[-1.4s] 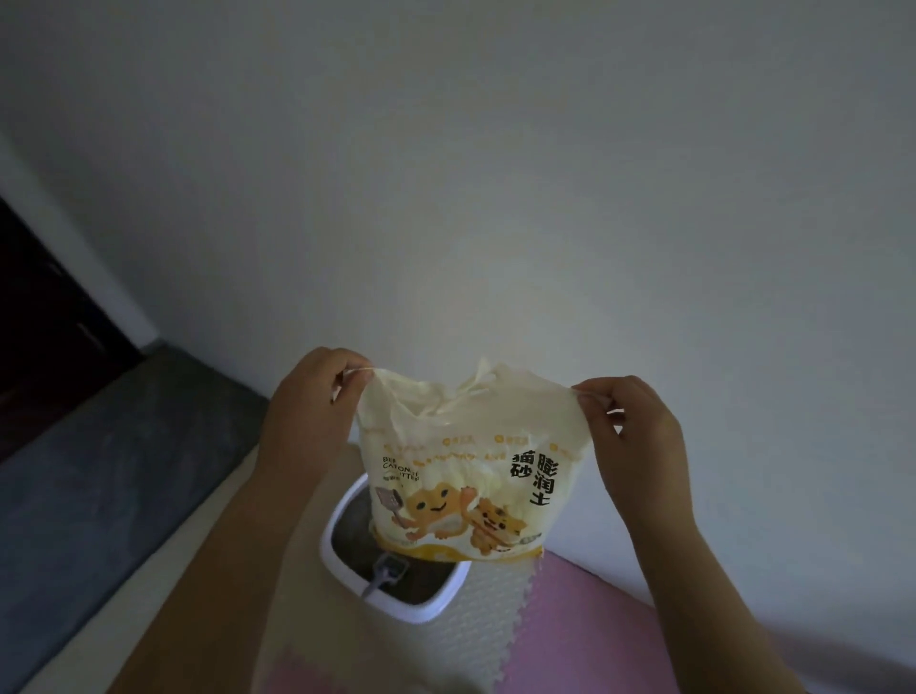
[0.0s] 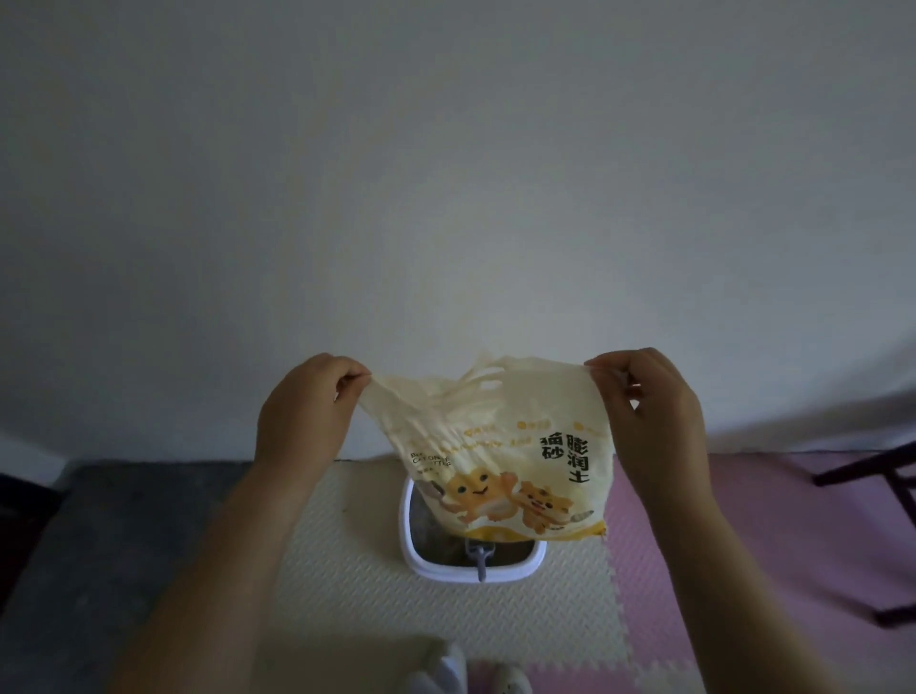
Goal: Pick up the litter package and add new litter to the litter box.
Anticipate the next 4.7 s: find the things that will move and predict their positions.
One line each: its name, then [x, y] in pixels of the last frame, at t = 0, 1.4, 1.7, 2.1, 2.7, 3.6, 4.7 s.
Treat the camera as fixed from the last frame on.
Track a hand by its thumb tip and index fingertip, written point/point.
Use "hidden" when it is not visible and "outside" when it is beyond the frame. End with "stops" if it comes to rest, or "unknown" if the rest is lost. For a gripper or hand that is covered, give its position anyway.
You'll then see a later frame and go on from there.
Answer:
cream and yellow cat litter bag: [501, 451] [586, 628] [621, 627] [594, 614] [565, 630] [551, 615] [556, 613]
left hand: [361, 375]/[365, 373] [667, 579]/[646, 563] [669, 608]/[658, 603] [617, 595]/[614, 592] [580, 604]/[592, 596] [568, 584]/[571, 583] [580, 600]/[581, 599]
right hand: [598, 372]/[586, 376] [703, 596]/[691, 589] [674, 647]/[686, 640] [640, 638]/[634, 635] [598, 632]/[592, 645] [583, 630]/[585, 628] [573, 646]/[576, 649]

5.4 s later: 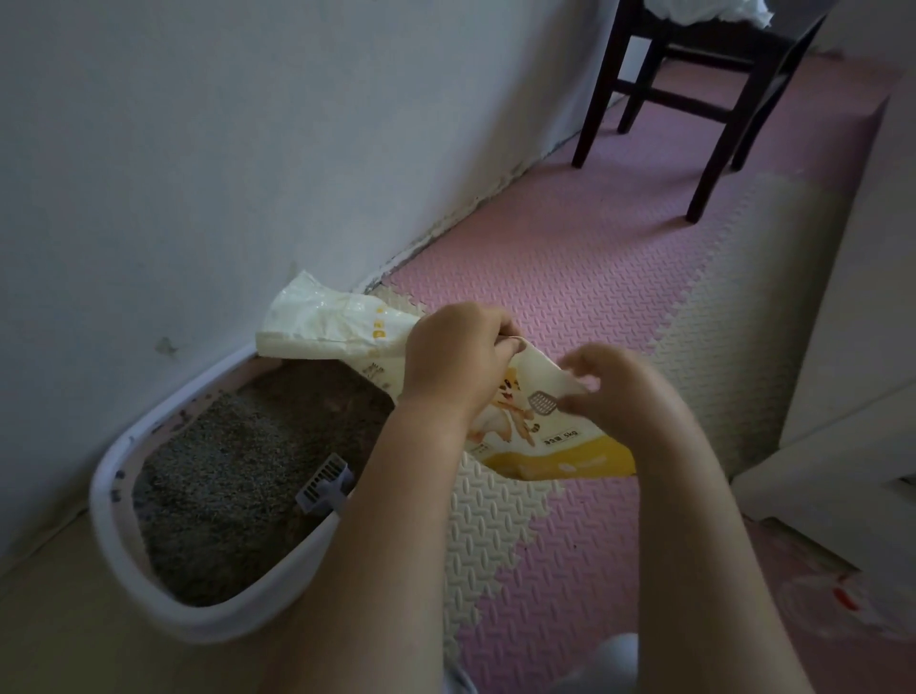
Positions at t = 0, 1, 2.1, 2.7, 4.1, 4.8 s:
cream and yellow cat litter bag: [465, 389] [437, 381] [416, 385] [421, 374] [404, 362] [399, 363]
left hand: [523, 328]/[520, 331] [420, 292]/[425, 292] [509, 299]/[506, 297] [502, 296]/[508, 270] [502, 231]/[498, 223] [484, 227]/[477, 221]
right hand: [556, 402]/[557, 368] [617, 337]/[607, 340] [558, 307]/[565, 305] [547, 334]/[543, 349] [529, 330]/[529, 324] [521, 326]/[518, 323]

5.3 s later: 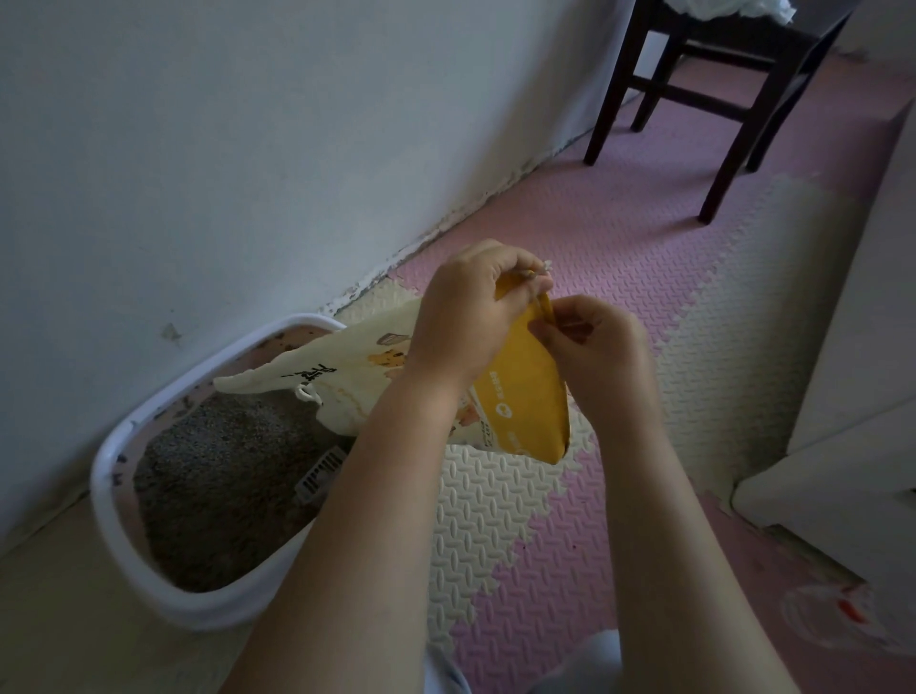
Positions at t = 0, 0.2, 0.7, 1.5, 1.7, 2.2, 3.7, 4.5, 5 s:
cream and yellow cat litter bag: [415, 375] [419, 378] [428, 384] [444, 405] [449, 411] [474, 418] [495, 401] [586, 377] [673, 399]
left hand: [546, 274]/[542, 269] [549, 306]/[542, 262] [446, 314]/[445, 323] [410, 359]/[424, 348] [388, 354]/[394, 362] [458, 351]/[462, 357] [365, 402]/[355, 392] [477, 335]/[461, 322] [593, 340]/[579, 342]
right hand: [533, 321]/[532, 315] [550, 320]/[549, 322] [586, 336]/[579, 315] [560, 343]/[552, 345] [570, 357]/[561, 359] [481, 356]/[481, 359] [505, 330]/[504, 330] [679, 329]/[665, 317] [821, 371]/[816, 366]

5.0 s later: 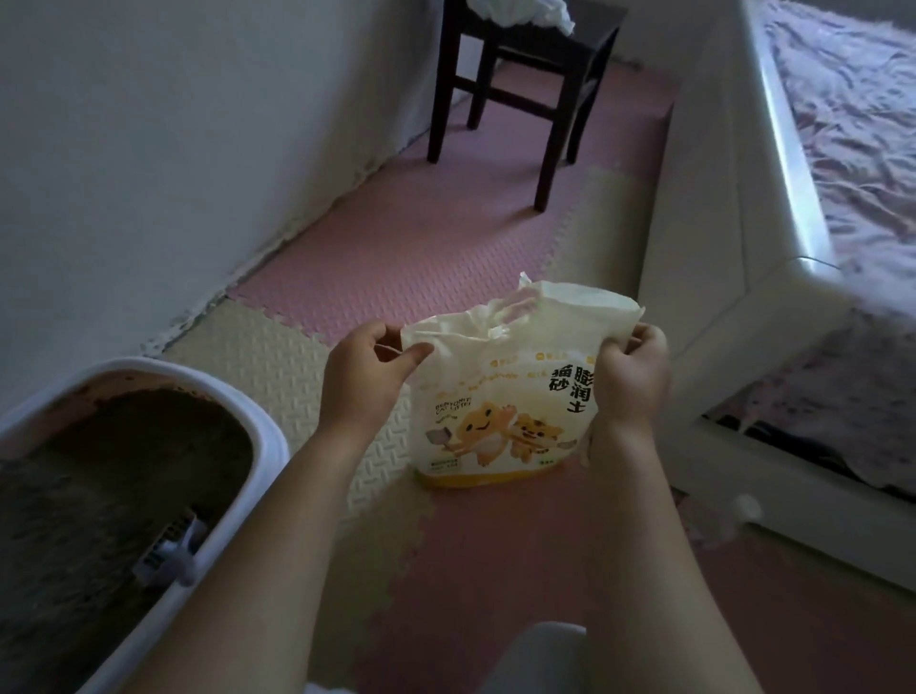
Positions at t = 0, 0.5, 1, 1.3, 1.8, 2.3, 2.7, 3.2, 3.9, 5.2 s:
cream and yellow cat litter bag: [508, 386] [495, 294] hidden hidden hidden hidden hidden outside outside [411, 40]
left hand: [427, 343]/[415, 346] [358, 217]/[341, 234] unknown
right hand: [617, 339]/[614, 335] [654, 229]/[659, 251] unknown

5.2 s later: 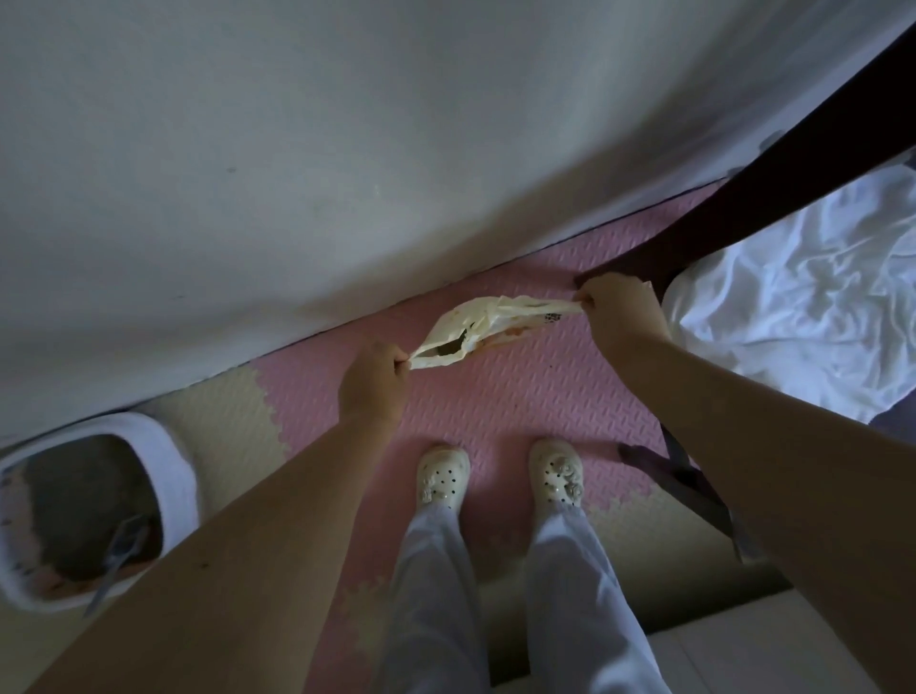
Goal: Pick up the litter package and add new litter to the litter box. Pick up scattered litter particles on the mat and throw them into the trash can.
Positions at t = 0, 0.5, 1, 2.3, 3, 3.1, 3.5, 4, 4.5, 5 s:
cream and yellow cat litter bag: [490, 326] [466, 402] hidden hidden hidden hidden hidden hidden hidden hidden
left hand: [402, 359]/[405, 366] [227, 241]/[227, 177] unknown
right hand: [595, 302]/[580, 302] [534, 178]/[503, 103] unknown

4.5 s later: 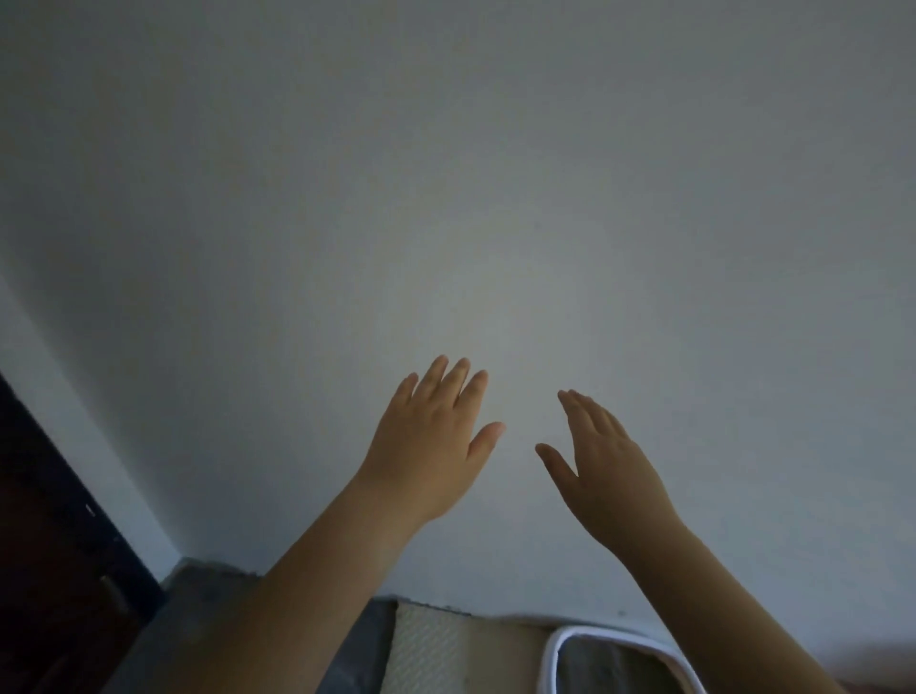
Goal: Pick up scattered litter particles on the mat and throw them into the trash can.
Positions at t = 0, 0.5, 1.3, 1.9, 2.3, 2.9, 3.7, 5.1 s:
pinch of small dark litter particles: hidden hidden [466, 681] [466, 681] [466, 681] [464, 682] [428, 687] [432, 686]
left hand: [499, 413]/[485, 355] [490, 481]/[473, 442] [446, 690]/[439, 658] outside/[438, 676] [429, 662]/[446, 659] [432, 656]/[455, 663] stops
right hand: [538, 437]/[564, 380] [513, 474]/[535, 437] [471, 687]/[490, 664] outside/[486, 677] [465, 683]/[469, 674] [466, 681]/[467, 680] [431, 689]/[430, 690] [468, 683]/[469, 684]

